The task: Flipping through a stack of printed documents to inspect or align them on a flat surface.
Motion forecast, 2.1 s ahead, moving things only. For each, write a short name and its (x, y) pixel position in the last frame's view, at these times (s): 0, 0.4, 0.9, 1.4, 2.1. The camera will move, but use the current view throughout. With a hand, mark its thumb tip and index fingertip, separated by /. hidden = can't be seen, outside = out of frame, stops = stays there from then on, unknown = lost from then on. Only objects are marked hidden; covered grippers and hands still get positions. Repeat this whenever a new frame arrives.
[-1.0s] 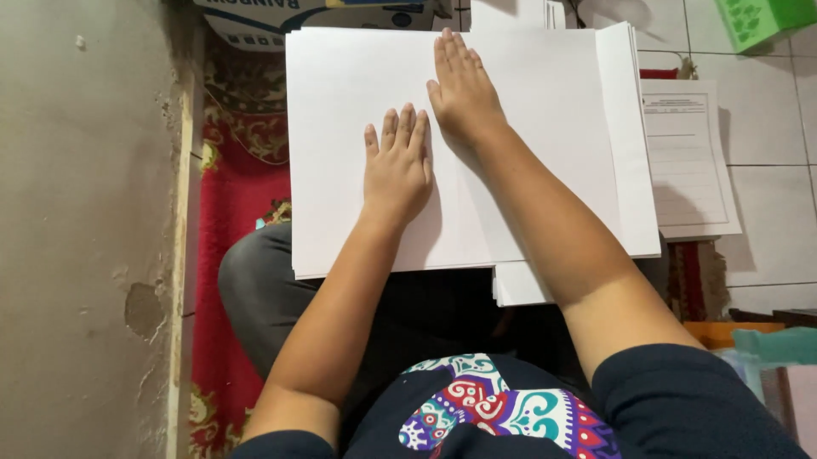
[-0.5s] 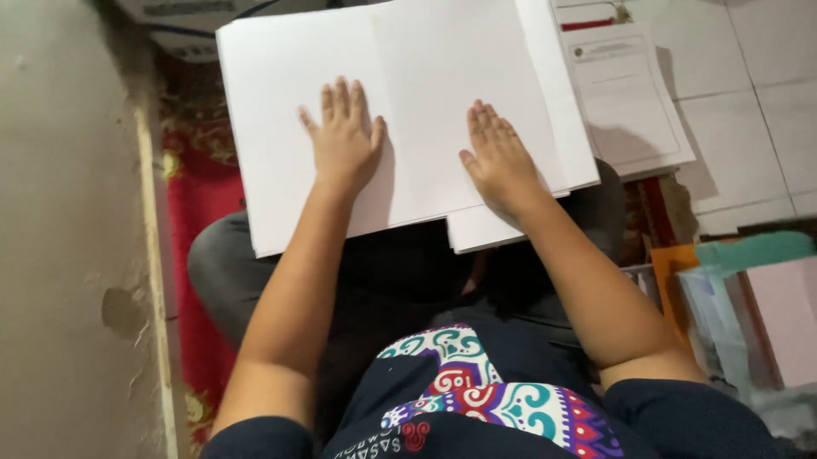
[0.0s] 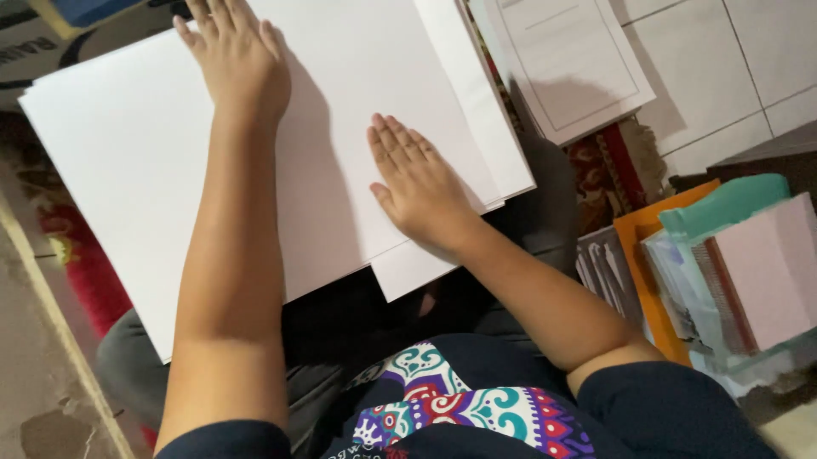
printed sheet with border and letterhead: (568, 51) (568, 51) (573, 57) (578, 42) (303, 112)
left hand: (264, 27)/outside (322, 114)/(305, 67) (310, 113)/(299, 67) (307, 108)/(295, 70) (285, 184)/(282, 149)
right hand: (371, 181)/(377, 123) (395, 186)/(382, 151) (545, 128)/(557, 112) (596, 86)/(593, 71) (356, 259)/(389, 199)

